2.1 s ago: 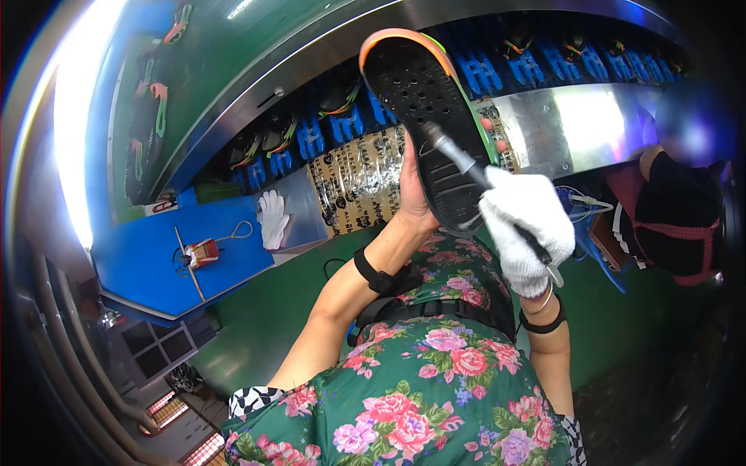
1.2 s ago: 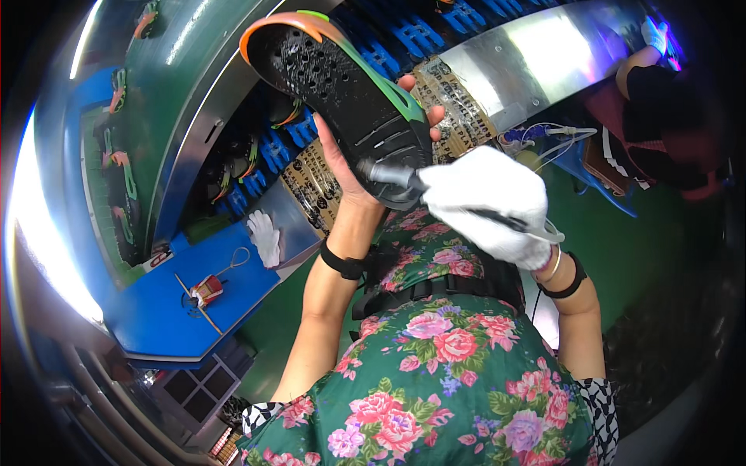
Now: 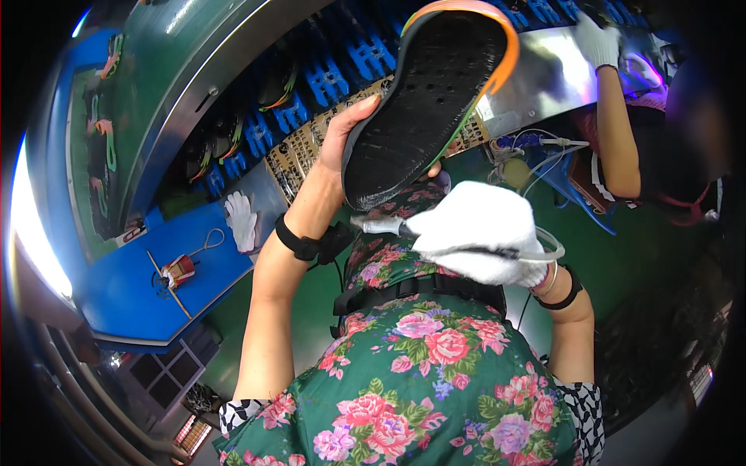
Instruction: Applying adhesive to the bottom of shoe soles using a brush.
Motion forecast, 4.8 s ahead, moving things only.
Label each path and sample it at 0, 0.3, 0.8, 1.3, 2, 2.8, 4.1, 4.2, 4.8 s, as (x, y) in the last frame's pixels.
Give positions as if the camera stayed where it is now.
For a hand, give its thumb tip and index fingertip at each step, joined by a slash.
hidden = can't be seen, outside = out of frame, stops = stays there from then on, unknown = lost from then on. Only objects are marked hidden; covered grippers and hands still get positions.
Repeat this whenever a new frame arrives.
black shoe sole with orange and green trim: (422, 107) (412, 107) (380, 108) (297, 122) (224, 177) (232, 164) hidden hidden hidden
glue brush with black handle and feed tube: (425, 235) (463, 167) (437, 226) (496, 179) (456, 164) (449, 166) (447, 165) (451, 163) (521, 150)
left hand: (365, 91)/(435, 101) (365, 99)/(424, 106) (340, 105)/(400, 99) (249, 140)/(333, 108) (187, 213)/(264, 153) (238, 252)/(236, 153) unknown
right hand: (433, 255)/(426, 243) (462, 184)/(460, 169) (435, 235)/(430, 226) (507, 182)/(504, 167) (466, 162)/(463, 154) (457, 162)/(449, 155) (452, 166)/(446, 154) (458, 164)/(455, 153) (528, 150)/(522, 132)

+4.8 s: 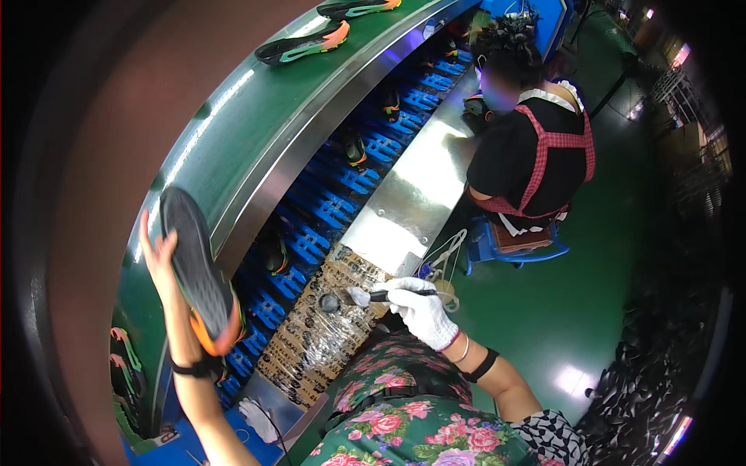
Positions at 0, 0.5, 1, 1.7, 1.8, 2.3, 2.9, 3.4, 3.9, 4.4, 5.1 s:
black shoe sole with orange and green trim: (198, 268) (334, 355) (323, 345) (315, 337) (313, 349) (266, 353) (234, 365) (231, 359) (233, 348) (232, 345) (241, 333)
glue brush with black handle and feed tube: (390, 296) (341, 335) (331, 332) (330, 367) (319, 356) (292, 386) (291, 391) (303, 380) (315, 376) (322, 360) (326, 353)
left hand: (171, 234)/(147, 213) (287, 345)/(337, 327) (280, 349)/(315, 310) (285, 361)/(330, 324) (279, 360)/(312, 320) (241, 364)/(292, 332) (217, 379)/(263, 347) (213, 380)/(253, 340) (210, 371)/(255, 332) (208, 371)/(249, 324) (214, 364)/(251, 306)
right hand: (394, 294)/(385, 284) (342, 341)/(333, 330) (342, 343)/(323, 336) (349, 379)/(323, 374) (340, 371)/(317, 360) (304, 393)/(280, 392) (300, 399)/(284, 396) (311, 387)/(301, 381) (318, 378)/(307, 373) (324, 367)/(316, 359) (333, 361)/(324, 350)

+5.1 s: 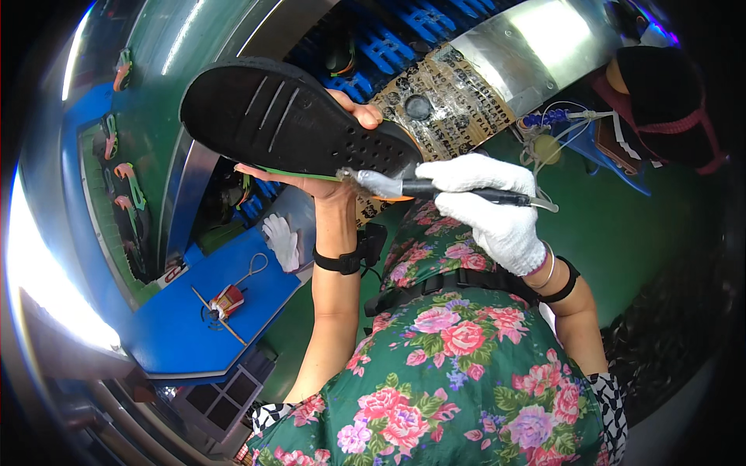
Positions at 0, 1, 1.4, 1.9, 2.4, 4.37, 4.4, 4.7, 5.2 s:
black shoe sole with orange and green trim: (297, 128) (326, 119) (330, 120) (343, 116) (359, 107) (431, 136) (429, 133) (432, 124) (431, 135)
glue brush with black handle and feed tube: (434, 189) (460, 217) (471, 211) (494, 209) (480, 213) (502, 161) (503, 160) (511, 161) (458, 131)
left hand: (234, 187)/(317, 89) (248, 170)/(351, 81) (252, 173)/(360, 87) (254, 174)/(387, 96) (266, 146)/(396, 85) (414, 138)/(443, 133) (409, 139)/(443, 133) (378, 135)/(447, 114) (396, 137)/(459, 115)
right hand: (441, 203)/(433, 183) (463, 236)/(462, 212) (471, 228)/(471, 215) (488, 218)/(489, 205) (477, 229)/(471, 220) (491, 165)/(486, 149) (492, 170)/(487, 154) (505, 175)/(504, 156) (474, 173)/(441, 143)

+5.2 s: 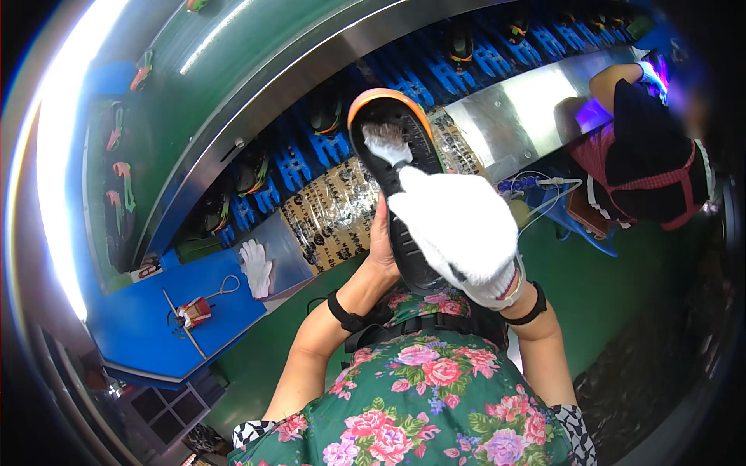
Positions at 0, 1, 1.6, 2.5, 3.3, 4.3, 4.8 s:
black shoe sole with orange and green trim: (402, 192) (358, 150) (344, 156) (398, 156) (400, 165) (295, 207) (227, 226)
glue brush with black handle and feed tube: (417, 192) (404, 242) (416, 258) (427, 249) (445, 208) (472, 213) (450, 206)
left hand: (372, 191)/(429, 178) (326, 165)/(404, 134) (309, 157)/(386, 120) (346, 141)/(424, 147) (359, 155)/(412, 151) (281, 213)/(309, 173) (184, 272)/(253, 206)
right hand: (427, 227)/(402, 201) (411, 259)/(397, 249) (419, 274)/(412, 266) (429, 270)/(419, 261) (445, 220)/(444, 208) (487, 217)/(483, 201) (459, 208)/(451, 193)

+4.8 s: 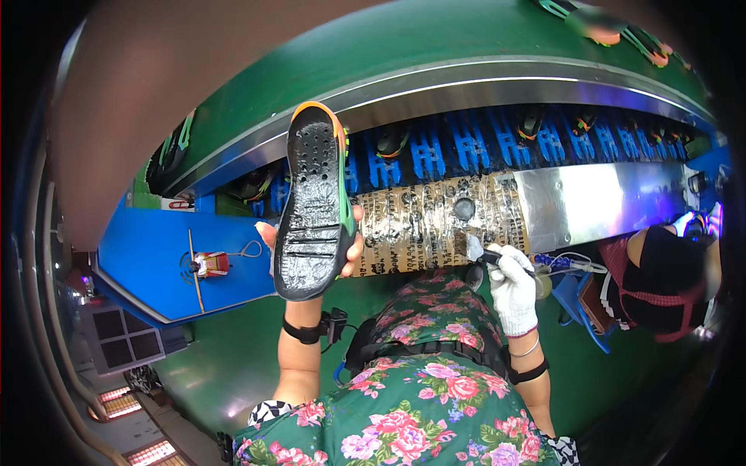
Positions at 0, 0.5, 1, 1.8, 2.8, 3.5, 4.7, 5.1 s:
black shoe sole with orange and green trim: (315, 200) (354, 208) (318, 197) hidden hidden hidden hidden hidden
black shoe sole with orange and green trim: hidden hidden hidden hidden outside (397, 132) (454, 229) (441, 209)
glue brush with black handle and feed tube: (495, 259) (491, 257) (490, 257) (477, 264) (492, 271) (515, 258) (483, 212) (470, 236)
left hand: (250, 223)/(347, 194) (336, 245)/(343, 209) (280, 229)/(316, 193) (236, 120)/(240, 109) (535, 15)/outside (390, 151)/(372, 125) (388, 212)/(460, 203) (389, 209)/(456, 200)
right hand: (502, 263)/(500, 249) (500, 258)/(498, 247) (498, 257)/(495, 247) (483, 266)/(478, 257) (495, 272)/(497, 263) (521, 262)/(520, 249) (475, 254)/(473, 237) (462, 274)/(450, 248)

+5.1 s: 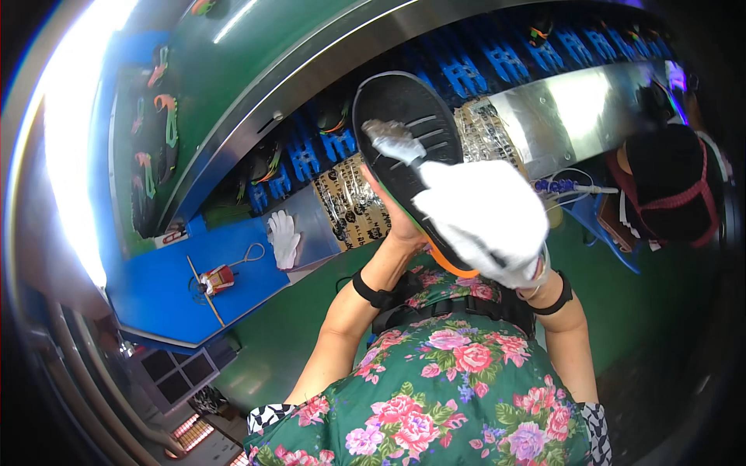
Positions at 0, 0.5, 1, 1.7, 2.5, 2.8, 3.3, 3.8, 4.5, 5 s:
black shoe sole with orange and green trim: (414, 163) (399, 162) (387, 146) (360, 150) (360, 150) (358, 148) (359, 142) (367, 137) (384, 125) (378, 124)
glue brush with black handle and feed tube: (441, 189) (442, 218) (433, 225) (436, 239) (460, 239) (460, 240) (469, 240) (479, 238) (476, 237) (495, 241)
left hand: (359, 179)/(428, 149) (347, 171)/(438, 149) (324, 168)/(442, 167) (308, 176)/(405, 154) (295, 183)/(403, 144) (296, 178)/(401, 141) (291, 172)/(400, 128) (291, 170)/(401, 117) (310, 150)/(420, 106) (313, 154)/(429, 128)
right hand: (444, 232)/(420, 209) (451, 236)/(437, 213) (442, 247)/(427, 231) (444, 257)/(437, 245) (457, 252)/(458, 242) (461, 251)/(463, 239) (467, 247)/(469, 241) (475, 247)/(477, 237) (478, 247)/(480, 237) (496, 252)/(500, 240)

